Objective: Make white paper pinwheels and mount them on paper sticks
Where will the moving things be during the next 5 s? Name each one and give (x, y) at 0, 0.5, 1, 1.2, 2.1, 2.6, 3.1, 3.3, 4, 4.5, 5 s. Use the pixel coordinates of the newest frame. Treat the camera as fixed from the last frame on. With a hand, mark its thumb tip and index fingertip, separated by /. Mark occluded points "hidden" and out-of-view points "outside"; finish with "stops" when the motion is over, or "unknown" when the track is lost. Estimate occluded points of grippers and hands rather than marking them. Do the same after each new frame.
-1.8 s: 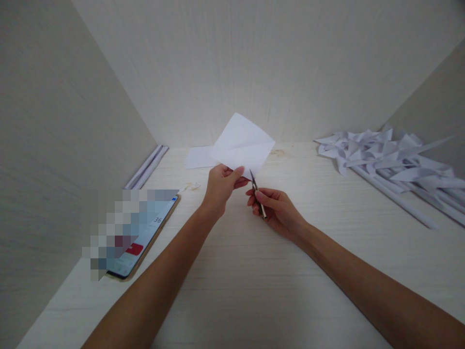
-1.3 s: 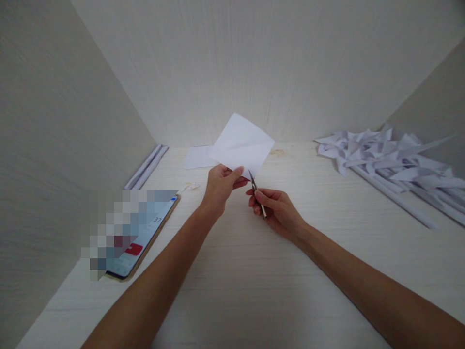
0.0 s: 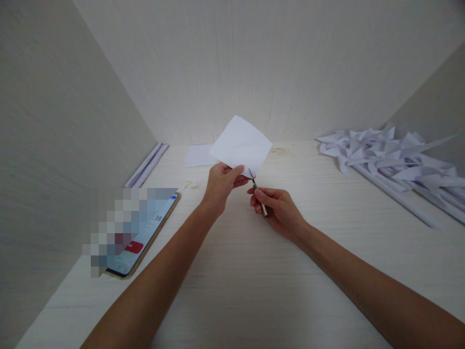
creased white paper square: (240, 146) (241, 144) (246, 148) (247, 149) (245, 153) (244, 151) (245, 153) (245, 153) (248, 155) stops

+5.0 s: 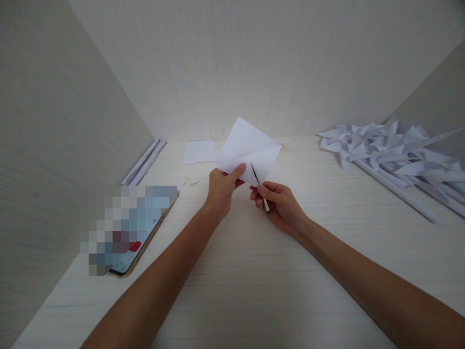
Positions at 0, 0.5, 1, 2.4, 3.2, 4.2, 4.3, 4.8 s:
creased white paper square: (248, 151) (249, 152) (250, 152) (236, 164) (252, 147) (243, 140) stops
small metal scissors: (260, 187) (260, 186) (261, 186) (262, 182) (270, 176) (260, 186) stops
left hand: (249, 163)/(245, 161) (251, 163)/(247, 162) (251, 165)/(248, 162) (232, 166)/(226, 156) (252, 170)/(249, 178) (248, 162)/(245, 171) stops
right hand: (254, 186)/(255, 193) (255, 185)/(257, 194) (256, 184)/(257, 193) (258, 184)/(256, 179) (266, 173)/(264, 173) (255, 183)/(252, 185) stops

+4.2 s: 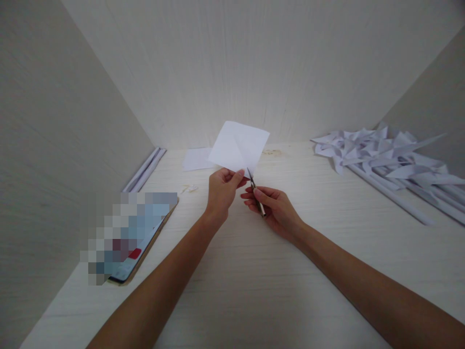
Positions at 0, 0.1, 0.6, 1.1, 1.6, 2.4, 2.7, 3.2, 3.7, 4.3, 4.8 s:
creased white paper square: (239, 148) (239, 148) (239, 148) (239, 149) (240, 148) (242, 155) (239, 159) (237, 162) (237, 163) (235, 159) (243, 158)

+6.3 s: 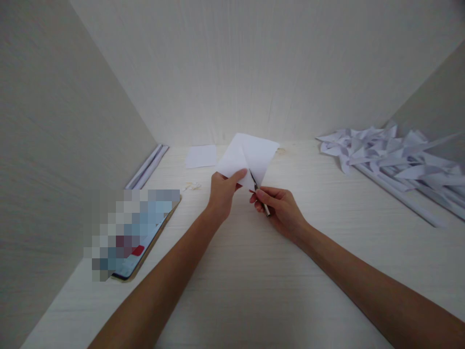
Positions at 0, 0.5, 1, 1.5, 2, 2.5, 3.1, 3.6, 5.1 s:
creased white paper square: (247, 159) (251, 158) (250, 159) (250, 159) (216, 147) (237, 164) (243, 156) (240, 144) (243, 149)
left hand: (249, 170)/(245, 168) (250, 170)/(246, 168) (251, 171)/(246, 169) (251, 172)/(247, 171) (221, 156)/(214, 149) (235, 168)/(230, 165) (234, 158)/(228, 157) (246, 165)/(237, 175) (245, 166)/(237, 175)
right hand: (253, 192)/(253, 200) (256, 190)/(255, 199) (255, 189)/(255, 198) (254, 191)/(256, 198) (252, 192)/(249, 192) (259, 188)/(258, 187) (255, 192)/(251, 188) (261, 184)/(257, 184) (254, 192)/(250, 193)

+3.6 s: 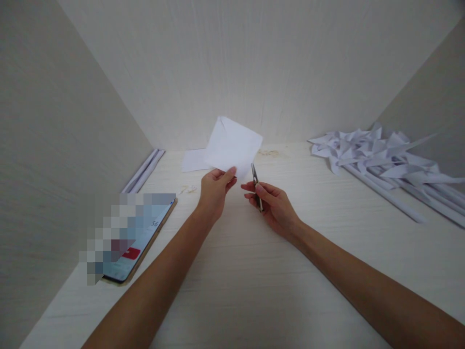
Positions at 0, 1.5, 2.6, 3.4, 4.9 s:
creased white paper square: (232, 147) (236, 152) (231, 152) (236, 154) (241, 158)
small metal scissors: (257, 187) (252, 194) stops
left hand: (239, 167)/(231, 177) (238, 168)/(231, 177) (235, 164)/(231, 166) (240, 168)/(235, 170) (245, 172)/(240, 173)
right hand: (253, 185)/(249, 185) (247, 193)/(244, 194) (245, 195)/(243, 196) (247, 193)/(244, 197) (248, 192)/(246, 196)

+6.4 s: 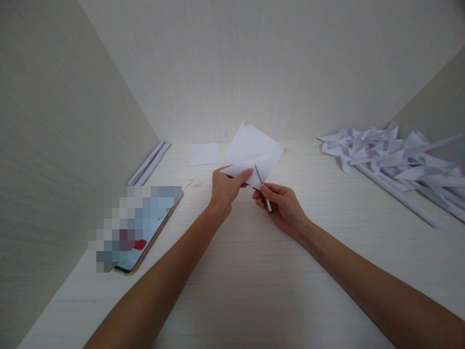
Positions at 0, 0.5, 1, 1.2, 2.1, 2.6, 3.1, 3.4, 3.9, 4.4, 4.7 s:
creased white paper square: (252, 154) (252, 156) (251, 156) (248, 155) (246, 161) (235, 148) (234, 146) (238, 149) stops
left hand: (255, 170)/(248, 170) (256, 171)/(249, 171) (256, 172)/(249, 171) (251, 167)/(245, 166) (239, 159)/(237, 161) (240, 157)/(236, 156) (235, 155)/(234, 156) (238, 157)/(237, 157) stops
right hand: (258, 187)/(257, 194) (258, 187)/(257, 194) (257, 187)/(256, 193) (256, 188)/(254, 194) (259, 185)/(258, 181) (259, 184)/(256, 182) (256, 188)/(251, 189) stops

